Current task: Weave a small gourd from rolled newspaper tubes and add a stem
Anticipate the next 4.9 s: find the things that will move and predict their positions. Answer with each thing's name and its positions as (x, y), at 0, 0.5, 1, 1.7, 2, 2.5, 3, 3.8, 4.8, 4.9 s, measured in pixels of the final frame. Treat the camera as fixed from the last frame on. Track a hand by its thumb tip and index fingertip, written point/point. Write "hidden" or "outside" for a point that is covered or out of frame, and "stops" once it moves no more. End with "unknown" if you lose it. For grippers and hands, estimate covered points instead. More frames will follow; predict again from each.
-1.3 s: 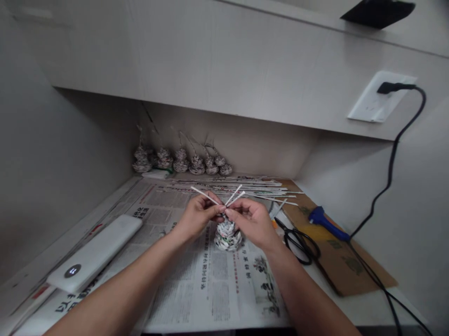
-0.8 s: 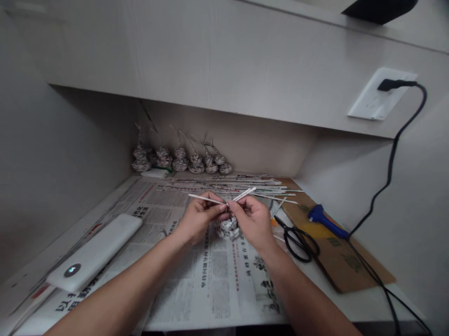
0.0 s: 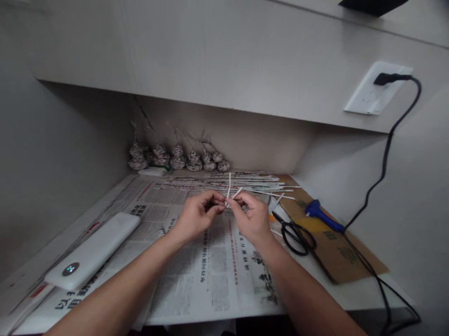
woven newspaper gourd with loose tube ends: (224, 205) (216, 210) (215, 210) (217, 210) (220, 210) (221, 209) (222, 216) (222, 205) (216, 204) (214, 201)
left hand: (225, 207)/(227, 202) (225, 203)/(219, 197) (222, 198)/(214, 194) (222, 201)/(216, 197) (225, 205)/(221, 205) (222, 204)/(223, 202) (227, 203)/(225, 200) (223, 203)/(224, 204) (222, 200)/(214, 192) (220, 197)/(213, 190)
right hand: (229, 199)/(229, 205) (249, 181)/(245, 196) (230, 195)/(236, 202) (225, 199)/(224, 202) (226, 199)/(229, 203) (227, 198)/(227, 201) (229, 195)/(232, 205) (227, 205)/(225, 206) (253, 181)/(246, 188) (245, 186)/(241, 184)

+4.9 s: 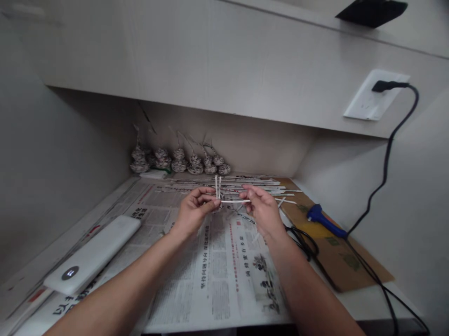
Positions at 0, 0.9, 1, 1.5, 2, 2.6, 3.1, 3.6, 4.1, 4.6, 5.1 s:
woven newspaper gourd with loose tube ends: (215, 205) (219, 217) (220, 218) (223, 222) (215, 218) (215, 218) (219, 219) (224, 214) (218, 210) (215, 218) (211, 213)
left hand: (221, 201)/(214, 193) (224, 206)/(220, 198) (225, 206)/(221, 197) (227, 205)/(225, 203) (222, 201)/(218, 197) (224, 203)/(220, 200) (228, 211)/(227, 209) (232, 214)/(228, 213) (227, 208)/(223, 208) (224, 204)/(222, 196) (219, 197)/(216, 189)
right hand: (246, 190)/(243, 188) (229, 202)/(232, 204) (231, 201)/(234, 204) (232, 202)/(235, 205) (229, 204)/(226, 203) (229, 210)/(227, 209) (230, 204)/(231, 207) (232, 196)/(237, 203) (229, 208)/(226, 206) (232, 201)/(232, 203) (233, 201)/(235, 192)

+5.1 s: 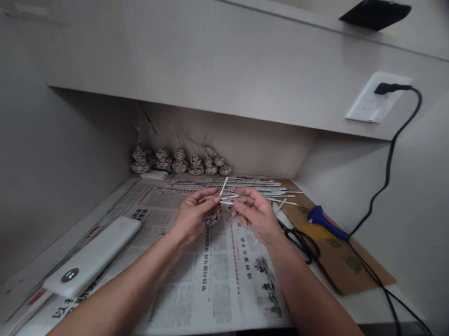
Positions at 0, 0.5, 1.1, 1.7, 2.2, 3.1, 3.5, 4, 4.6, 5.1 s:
left hand: (220, 198)/(217, 191) (222, 201)/(219, 192) (226, 207)/(223, 197) (228, 210)/(225, 199) (229, 211)/(224, 212) (225, 206)/(222, 198) (225, 206)/(222, 198) (228, 211)/(225, 204) (220, 198)/(217, 198) (226, 207)/(223, 205)
right hand: (234, 203)/(235, 193) (232, 208)/(225, 202) (230, 205)/(229, 206) (229, 205)/(229, 207) (232, 199)/(229, 205) (231, 203)/(230, 204) (232, 203)/(230, 203) (230, 208)/(227, 208) (231, 200)/(231, 201) (231, 209)/(226, 210)

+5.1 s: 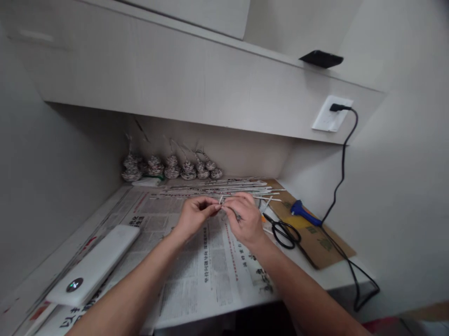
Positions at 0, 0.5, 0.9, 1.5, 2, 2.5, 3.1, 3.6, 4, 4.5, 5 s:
woven newspaper gourd with loose tube ends: (214, 209) (218, 214) (216, 214) (218, 215) (205, 210) (204, 212) (207, 210) (207, 210) (208, 209) (209, 207) (211, 207)
left hand: (223, 207)/(220, 205) (226, 214)/(223, 212) (225, 210)/(222, 211) (226, 212)/(223, 213) (216, 199)/(213, 200) (216, 200)/(212, 197) (217, 201)/(214, 199) (217, 201)/(213, 198) (218, 202)/(214, 199) (218, 203)/(214, 200) (218, 204)/(218, 201)
right hand: (228, 208)/(223, 209) (228, 203)/(228, 207) (227, 208)/(223, 207) (231, 212)/(229, 214) (234, 213)/(232, 218) (226, 220)/(229, 227) (223, 216)/(232, 220) (223, 222)/(233, 222) (228, 206)/(234, 208) (222, 200)/(222, 199) (221, 201)/(222, 204)

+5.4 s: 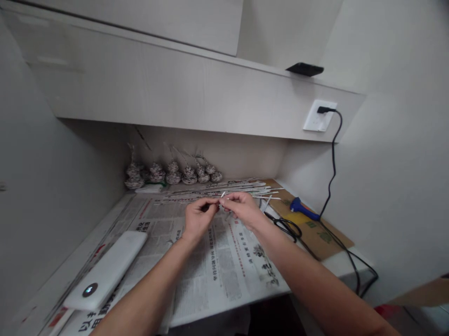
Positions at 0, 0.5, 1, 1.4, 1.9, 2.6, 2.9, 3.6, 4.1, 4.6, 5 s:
woven newspaper gourd with loose tube ends: (214, 207) (212, 219) (211, 217) (208, 222) (208, 221) (208, 221) (209, 220) (216, 211) stops
left hand: (218, 204)/(220, 201) (223, 205)/(222, 199) (222, 202)/(220, 193) (224, 205)/(222, 204) (222, 203)/(219, 203) (220, 201)/(217, 200) (219, 199)/(216, 198) (226, 207)/(223, 205) stops
right hand: (221, 202)/(221, 202) (226, 204)/(226, 203) (224, 199)/(223, 200) (226, 200)/(221, 202) (230, 190)/(228, 194) (223, 202)/(225, 203) (225, 205)/(221, 207) (224, 196)/(227, 201) (224, 196)/(227, 198) (228, 205)/(226, 206) (225, 202)/(225, 203)

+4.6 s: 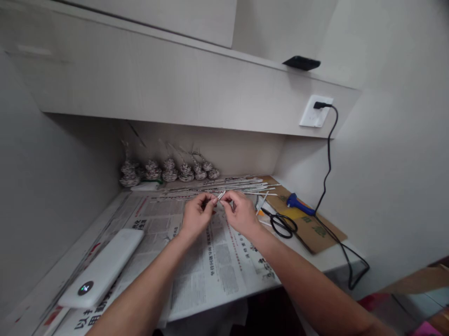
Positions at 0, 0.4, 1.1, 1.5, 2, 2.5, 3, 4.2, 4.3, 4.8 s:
woven newspaper gourd with loose tube ends: (213, 204) (213, 206) (213, 205) (213, 205) (197, 203) (211, 203) (210, 207) (202, 202) stops
right hand: (224, 201)/(222, 202) (222, 198)/(222, 199) (223, 201)/(222, 201) (225, 202)/(224, 203) (220, 200)/(220, 201) (221, 200)/(222, 198) (215, 193)/(217, 196) (283, 222)/(280, 217) (281, 222)/(279, 219) (306, 213)/(299, 202)

